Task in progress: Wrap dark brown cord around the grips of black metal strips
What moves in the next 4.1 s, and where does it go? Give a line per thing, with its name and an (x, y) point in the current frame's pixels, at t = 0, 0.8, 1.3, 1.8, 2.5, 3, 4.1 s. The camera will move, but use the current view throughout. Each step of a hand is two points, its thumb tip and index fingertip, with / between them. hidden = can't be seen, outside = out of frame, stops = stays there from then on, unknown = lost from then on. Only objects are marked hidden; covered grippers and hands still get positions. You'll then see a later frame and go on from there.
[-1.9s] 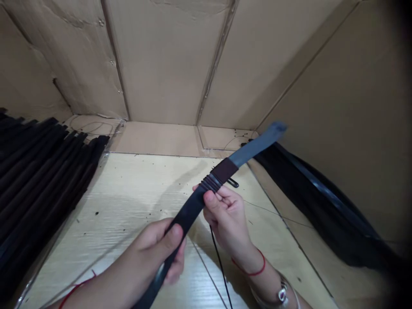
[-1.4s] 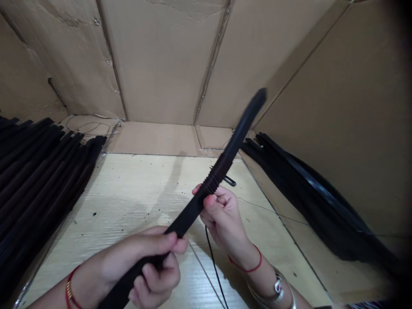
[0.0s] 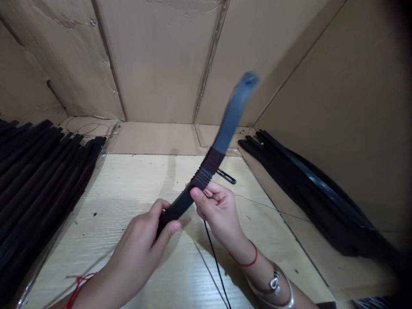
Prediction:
curved black metal strip: (202, 178) (202, 186) (196, 188) (205, 187) (195, 182) (192, 193) (182, 200)
dark brown cord: (209, 238) (206, 240) (205, 246) (206, 241) (200, 242) (201, 252) (209, 266)
left hand: (181, 221)/(172, 222) (178, 215)/(174, 240) (180, 221)/(177, 246) (182, 217)/(169, 222) (182, 218)/(172, 222) (173, 209)/(175, 245) (166, 209)/(171, 236)
right hand: (194, 190)/(191, 196) (186, 205)/(183, 192) (184, 214)/(181, 195) (182, 202)/(187, 198) (176, 204)/(180, 193) (181, 215)/(176, 199) (164, 223)/(165, 226)

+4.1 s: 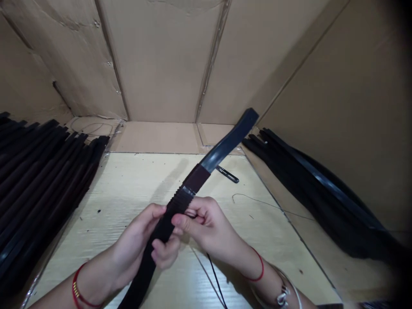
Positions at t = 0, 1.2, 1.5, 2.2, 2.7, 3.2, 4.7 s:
curved black metal strip: (183, 197) (197, 207) (194, 197) (192, 190) (181, 201) (197, 210) (199, 190)
dark brown cord: (210, 262) (224, 286) (217, 276) (202, 254) (211, 275) (199, 208) (203, 249)
left hand: (169, 206)/(173, 232) (171, 212)/(172, 256) (173, 207)/(180, 250) (170, 207)/(181, 253) (169, 212)/(173, 254) (177, 216)/(160, 271) (181, 213)/(178, 239)
right hand: (166, 219)/(167, 222) (176, 238)/(180, 233) (180, 212)/(183, 222) (187, 206)/(170, 210) (175, 217)/(172, 233) (183, 232)/(187, 252) (186, 204)/(176, 203)

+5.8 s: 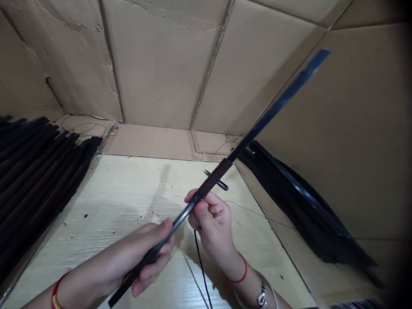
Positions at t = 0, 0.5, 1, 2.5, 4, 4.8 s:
curved black metal strip: (207, 185) (202, 179) (208, 183) (199, 177) (191, 175) (197, 182)
dark brown cord: (198, 246) (198, 245) (198, 247) (194, 250) (190, 248) (188, 253)
left hand: (171, 214)/(165, 253) (170, 211)/(158, 231) (172, 213)/(162, 226) (169, 211)/(167, 248) (177, 226)/(170, 238) (170, 216)/(169, 247)
right hand: (195, 196)/(186, 200) (195, 191)/(192, 208) (195, 194)/(182, 202) (188, 197)/(178, 194) (182, 201)/(175, 207) (183, 201)/(178, 212)

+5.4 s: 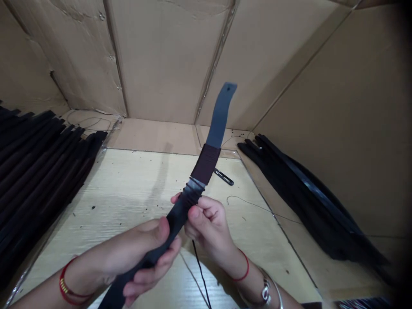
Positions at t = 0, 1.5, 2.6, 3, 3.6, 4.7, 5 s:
dark brown cord: (196, 254) (201, 245) (197, 245) (203, 253) (206, 273) (213, 268) (200, 247)
left hand: (176, 213)/(171, 256) (176, 204)/(173, 225) (174, 197)/(176, 228) (174, 203)/(170, 226) (165, 208)/(158, 235) (168, 197)/(162, 247) (170, 204)/(173, 258)
right hand: (189, 203)/(173, 201) (186, 194)/(175, 195) (182, 192)/(172, 195) (183, 195)/(182, 205) (168, 215)/(171, 226) (182, 203)/(187, 220) (188, 208)/(172, 205)

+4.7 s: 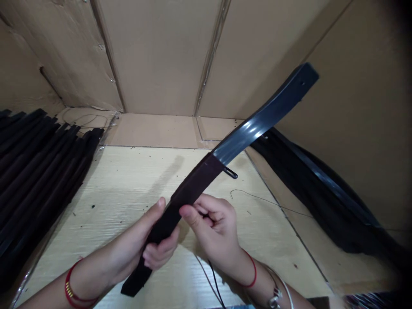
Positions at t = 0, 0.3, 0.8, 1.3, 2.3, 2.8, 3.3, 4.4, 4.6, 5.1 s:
curved black metal strip: (196, 180) (197, 180) (193, 182) (197, 173) (197, 170) (190, 177) (201, 169) (200, 171) (203, 175) (191, 174)
dark brown cord: (213, 273) (198, 251) (204, 264) (201, 246) (206, 257) (197, 250) (203, 243) (204, 246) (208, 258) (203, 250)
left hand: (164, 196)/(159, 248) (165, 204)/(170, 262) (168, 201)/(170, 265) (173, 201)/(169, 224) (173, 204)/(175, 227) (170, 201)/(170, 240) (171, 196)/(171, 227) (170, 198)/(177, 232) (171, 204)/(167, 226) (170, 202)/(176, 238)
right hand: (178, 203)/(185, 220) (184, 209)/(168, 204) (174, 208)/(179, 214) (183, 199)/(174, 192) (178, 200)/(180, 205) (184, 193)/(171, 196) (188, 188)/(181, 196) (185, 194)/(170, 189) (178, 201)/(169, 192) (182, 198)/(170, 193)

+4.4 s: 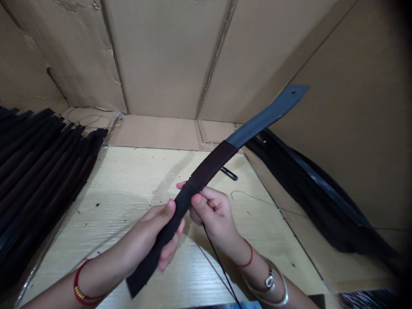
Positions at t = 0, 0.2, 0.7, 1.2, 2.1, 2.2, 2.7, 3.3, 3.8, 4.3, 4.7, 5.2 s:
curved black metal strip: (205, 172) (208, 175) (196, 174) (211, 173) (200, 174) (199, 173) (202, 183) (186, 165) (201, 169) (194, 176) (195, 173) (207, 177)
dark brown cord: (210, 241) (214, 252) (209, 244) (210, 241) (211, 247) (215, 258) (206, 245) (205, 245) (215, 252) (209, 246) (214, 252) (220, 267)
left hand: (176, 197)/(182, 229) (179, 201)/(173, 224) (176, 200)/(182, 235) (182, 204)/(174, 220) (179, 203)/(183, 240) (185, 210)/(180, 222) (176, 197)/(181, 237) (169, 192)/(172, 207) (180, 202)/(176, 220) (173, 196)/(183, 235) (174, 198)/(184, 229) (175, 194)/(180, 223)
right hand: (191, 193)/(176, 188) (186, 199)/(175, 190) (190, 196)/(176, 192) (191, 194)/(194, 211) (186, 206)/(178, 199) (182, 208)/(178, 198) (184, 215)/(171, 201) (179, 193)/(173, 198) (183, 200)/(174, 191) (182, 206)/(170, 205) (181, 195)/(186, 214) (180, 207)/(171, 198)

